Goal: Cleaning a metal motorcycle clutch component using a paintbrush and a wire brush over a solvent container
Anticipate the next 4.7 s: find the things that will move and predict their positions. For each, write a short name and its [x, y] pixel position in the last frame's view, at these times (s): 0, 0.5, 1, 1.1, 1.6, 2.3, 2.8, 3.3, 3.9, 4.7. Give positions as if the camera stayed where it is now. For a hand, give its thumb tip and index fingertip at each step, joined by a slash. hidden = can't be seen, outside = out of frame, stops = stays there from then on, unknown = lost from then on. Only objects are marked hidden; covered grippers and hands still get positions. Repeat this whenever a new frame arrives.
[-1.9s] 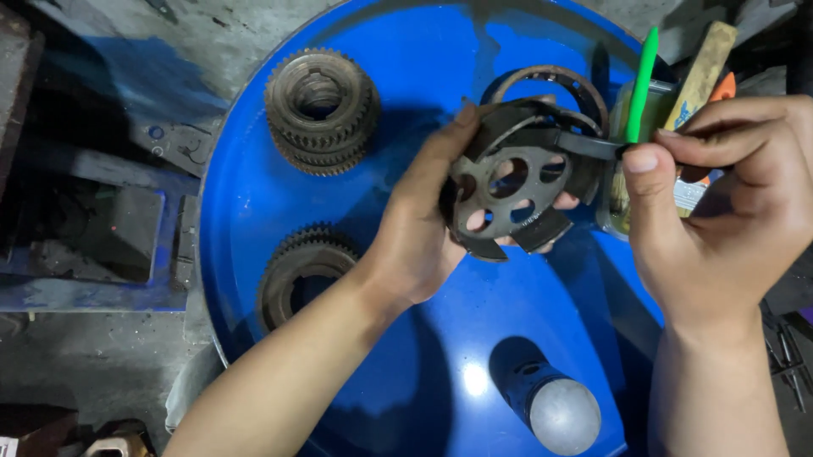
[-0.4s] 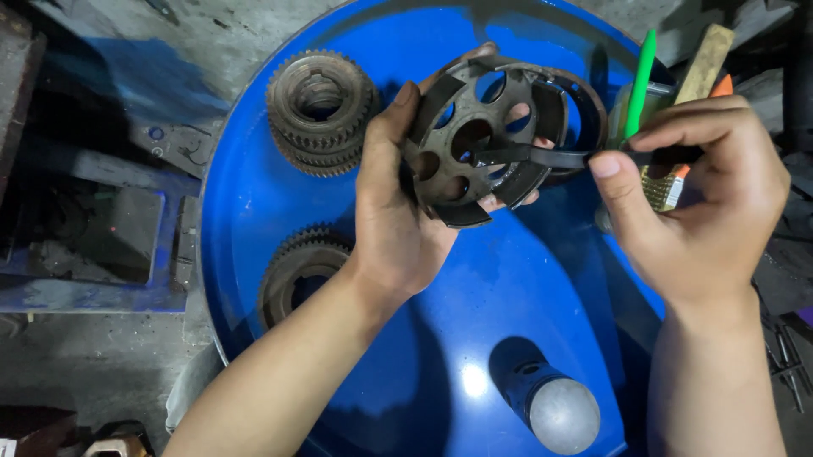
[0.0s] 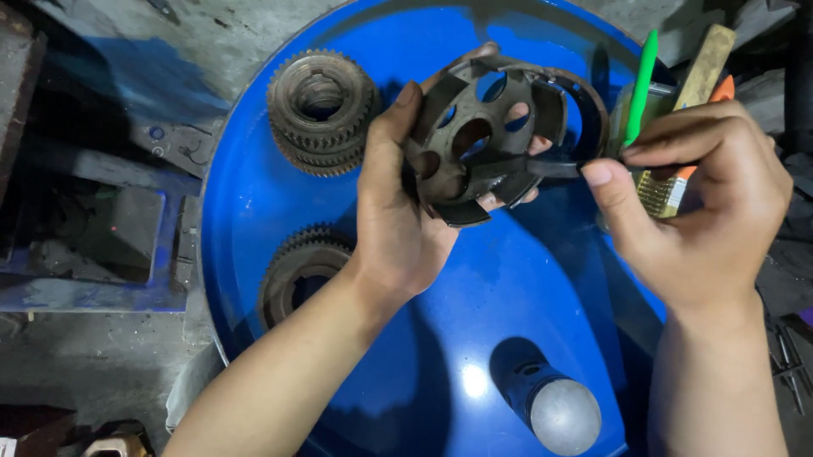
perforated metal clutch basket: [484, 140] [493, 147] [492, 149] [496, 150] stops
small black-handled brush: [565, 169] [542, 177] [562, 175] [544, 178] [577, 158] [577, 156] [546, 170] [596, 147] [575, 159] [539, 188]
left hand: [407, 92]/[491, 57] [420, 97]/[500, 65] [418, 101]/[501, 66] [424, 102]/[508, 71] [439, 106]/[515, 81] [437, 106]/[513, 83] [434, 108]/[510, 84] [434, 104]/[518, 86] [432, 106]/[508, 83] [425, 105]/[507, 77]
right hand: [587, 163]/[635, 167] [562, 174]/[606, 173] [582, 165]/[620, 166] [571, 173]/[610, 172] [597, 150]/[640, 157] [595, 149]/[635, 158] [575, 161]/[612, 166] [613, 141]/[651, 152] [598, 150]/[636, 157] [557, 184]/[595, 179]

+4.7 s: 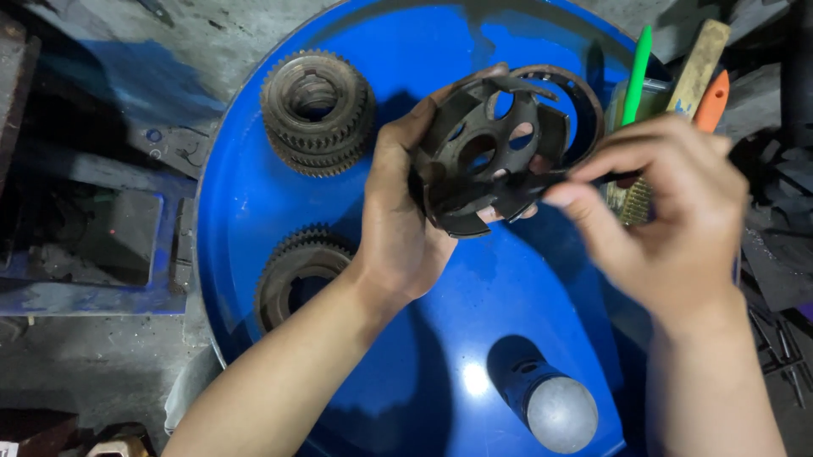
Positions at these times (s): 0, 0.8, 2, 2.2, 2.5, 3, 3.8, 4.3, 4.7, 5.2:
perforated metal clutch basket: [489, 154] [480, 149] [485, 149] [485, 150] [480, 150] [499, 146] [509, 145] [496, 156] [475, 134] [472, 144]
small black-handled brush: [533, 185] [550, 174] [556, 172] [559, 176] [552, 171] [536, 184] [553, 166] [580, 158] [589, 138] [582, 130]
left hand: [418, 104]/[499, 75] [410, 102]/[486, 68] [408, 102]/[485, 72] [411, 102]/[487, 69] [408, 102]/[490, 67] [439, 101]/[510, 75] [460, 106]/[518, 86] [424, 107]/[512, 70] [399, 105]/[475, 46] [398, 96]/[477, 47]
right hand: [551, 181]/[589, 176] [564, 172]/[606, 168] [575, 178]/[626, 165] [575, 178]/[632, 166] [564, 173]/[623, 171] [549, 182]/[604, 187] [567, 167]/[615, 175] [596, 152]/[633, 147] [615, 144]/[630, 140] [606, 140]/[627, 141]

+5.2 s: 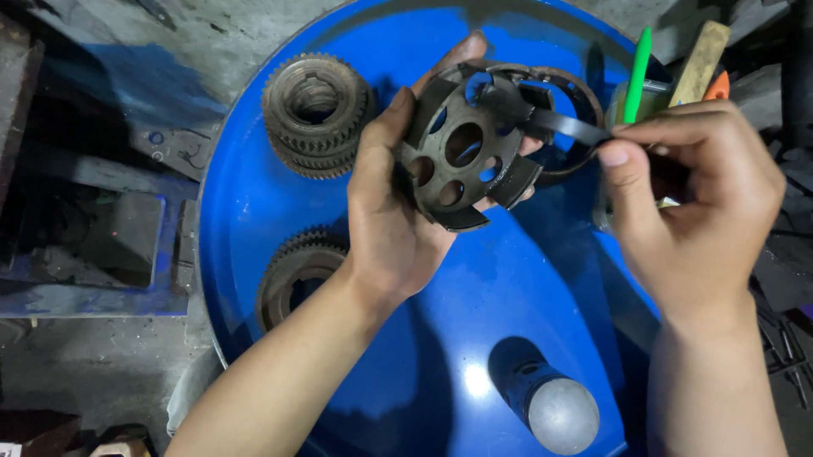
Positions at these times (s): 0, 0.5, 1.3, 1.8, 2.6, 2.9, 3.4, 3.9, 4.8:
perforated metal clutch basket: [473, 145] [474, 146] [478, 154] [472, 151] [498, 162] [485, 147] [497, 139] [471, 134] [482, 143]
small black-handled brush: [582, 131] [562, 150] [570, 144] [560, 146] [566, 154] [564, 152] [568, 153] [539, 181] [547, 179]
left hand: [399, 98]/[477, 49] [397, 99]/[475, 52] [401, 103]/[483, 59] [398, 102]/[476, 60] [421, 95]/[507, 64] [401, 88]/[499, 76] [408, 97]/[503, 77] [390, 89]/[502, 77] [403, 95]/[500, 64]
right hand: [606, 140]/[627, 141] [591, 155]/[613, 155] [595, 156]/[616, 156] [589, 158]/[611, 161] [591, 165]/[615, 164] [590, 161]/[615, 164] [591, 162]/[614, 165] [560, 188]/[582, 188] [572, 178]/[597, 186]

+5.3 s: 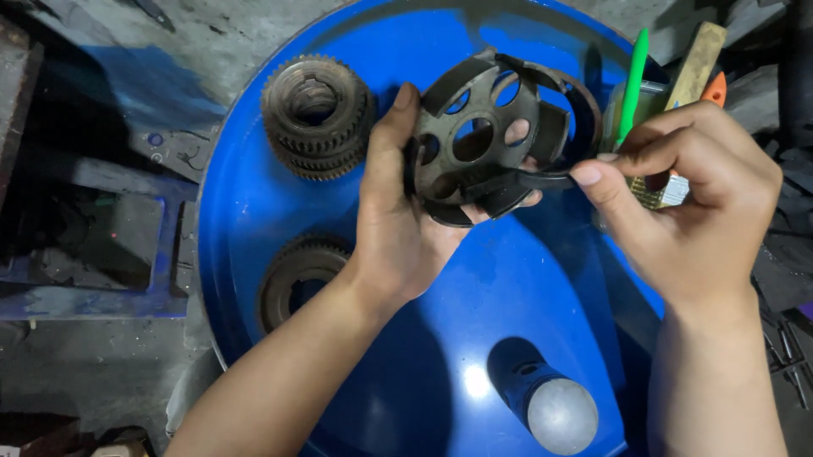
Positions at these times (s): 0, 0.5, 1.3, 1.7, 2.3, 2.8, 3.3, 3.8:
small black-handled brush: [559, 179] [532, 185] [548, 168] [556, 165] [556, 168] [578, 161] [546, 168] [549, 165]
left hand: [409, 96]/[512, 88] [424, 99]/[516, 96] [416, 96]/[500, 90] [421, 97]/[505, 104] [412, 82]/[502, 68] [418, 86]/[513, 75] [410, 84]/[509, 70] [409, 77]/[506, 62]
right hand: [576, 167]/[618, 179] [555, 182]/[596, 183] [567, 165]/[613, 175] [579, 155]/[626, 166] [586, 152]/[631, 166] [599, 145]/[641, 163] [570, 160]/[612, 172] [571, 159]/[610, 170]

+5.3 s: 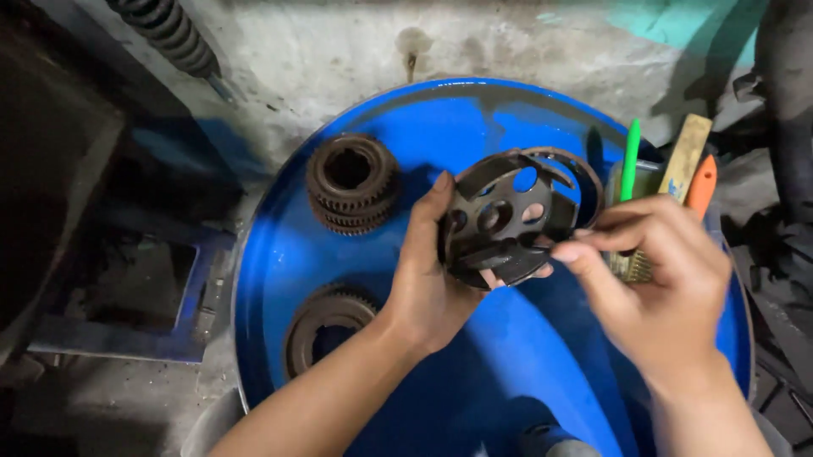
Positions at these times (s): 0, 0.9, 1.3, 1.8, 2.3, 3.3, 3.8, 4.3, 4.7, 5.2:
perforated metal clutch basket: [506, 220] [506, 222] [508, 220] [509, 220] [510, 219] [513, 221] [514, 225] [520, 227] [518, 222] [508, 218]
small black-handled brush: [541, 249] [563, 235] [559, 238] [546, 237] [559, 238] [561, 233] [574, 229] [560, 235] [562, 229] [569, 218]
left hand: [445, 176]/[519, 167] [448, 177]/[512, 168] [444, 173]/[513, 163] [447, 172]/[509, 175] [448, 174]/[513, 163] [453, 175]/[522, 176] [455, 175]/[529, 182] [459, 175]/[531, 180] [455, 176]/[527, 177] [448, 174]/[522, 174]
right hand: [559, 241]/[595, 252] [585, 219]/[618, 237] [581, 226]/[615, 242] [569, 230]/[605, 244] [580, 225]/[611, 243] [587, 219]/[622, 238] [595, 222]/[630, 233] [594, 218]/[619, 236] [592, 215]/[631, 238] [596, 208]/[624, 229]

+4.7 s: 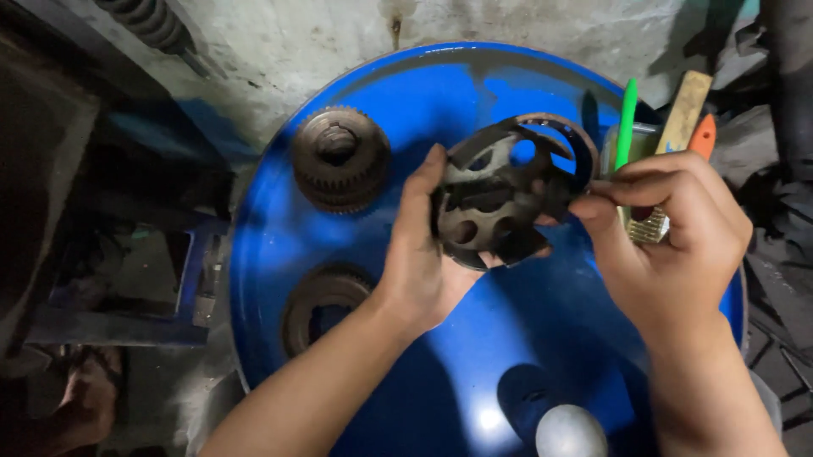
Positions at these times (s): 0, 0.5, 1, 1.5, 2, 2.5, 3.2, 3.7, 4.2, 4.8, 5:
perforated metal clutch basket: [503, 196] [493, 191] [485, 190] [500, 202] [492, 195] [505, 202] [496, 197] stops
small black-handled brush: [550, 201] [556, 189] [534, 205] [547, 204] [557, 202] [555, 202] [551, 205] [535, 221] [552, 208] [539, 218] [568, 198]
left hand: [437, 149]/[512, 148] [429, 147]/[507, 145] [419, 146]/[498, 131] [436, 150]/[523, 152] [427, 149]/[512, 134] [440, 154]/[536, 156] [437, 150]/[521, 153] [438, 152]/[515, 146] [435, 149]/[518, 149] [436, 151]/[514, 137] [435, 150]/[523, 151]
right hand: [580, 185]/[620, 207] [584, 177]/[613, 198] [558, 197]/[577, 201] [570, 195]/[603, 199] [581, 197]/[625, 213] [580, 194]/[622, 215] [575, 197]/[619, 218] [566, 201]/[601, 224] [580, 190]/[617, 216] [568, 198]/[605, 220] [592, 182]/[627, 209]

